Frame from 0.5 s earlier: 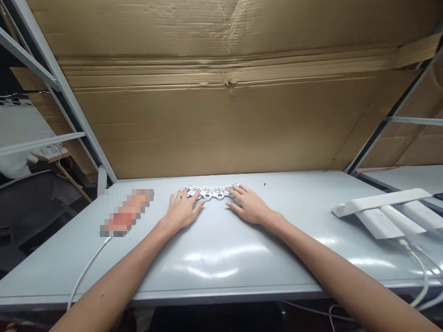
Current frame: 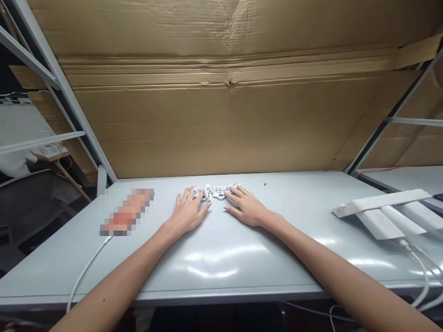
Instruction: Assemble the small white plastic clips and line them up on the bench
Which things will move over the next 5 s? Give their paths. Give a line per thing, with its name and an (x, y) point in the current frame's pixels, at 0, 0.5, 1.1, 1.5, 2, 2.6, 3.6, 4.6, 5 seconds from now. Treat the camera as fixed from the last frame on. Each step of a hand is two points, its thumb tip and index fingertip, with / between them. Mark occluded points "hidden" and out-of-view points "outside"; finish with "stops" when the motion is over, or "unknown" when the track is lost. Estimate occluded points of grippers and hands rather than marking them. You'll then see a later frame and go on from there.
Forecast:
left hand: (209, 204)/(202, 192) (208, 207)/(202, 195) (201, 204)/(193, 190) (205, 206)/(200, 192) (212, 210)/(210, 195) (214, 206)/(212, 193) (212, 218)/(213, 207) (191, 196)/(194, 186) (194, 196)/(192, 183)
right hand: (224, 207)/(223, 194) (224, 208)/(223, 194) (224, 207)/(224, 193) (225, 207)/(224, 193) (223, 210)/(221, 195) (224, 208)/(224, 192) (222, 224)/(219, 206) (222, 223)/(220, 209) (222, 223)/(222, 210)

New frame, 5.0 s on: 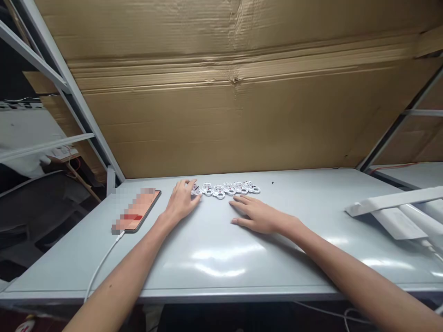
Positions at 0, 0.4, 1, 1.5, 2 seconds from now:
small white plastic clip: (196, 190) (225, 211) stops
left hand: (201, 194)/(199, 182) (227, 222)/(225, 196) (226, 218)/(225, 208) stops
right hand: (231, 222)/(229, 209) (238, 205)/(232, 205) (232, 208)/(228, 209) (234, 207)/(229, 211) (241, 187)/(237, 186)

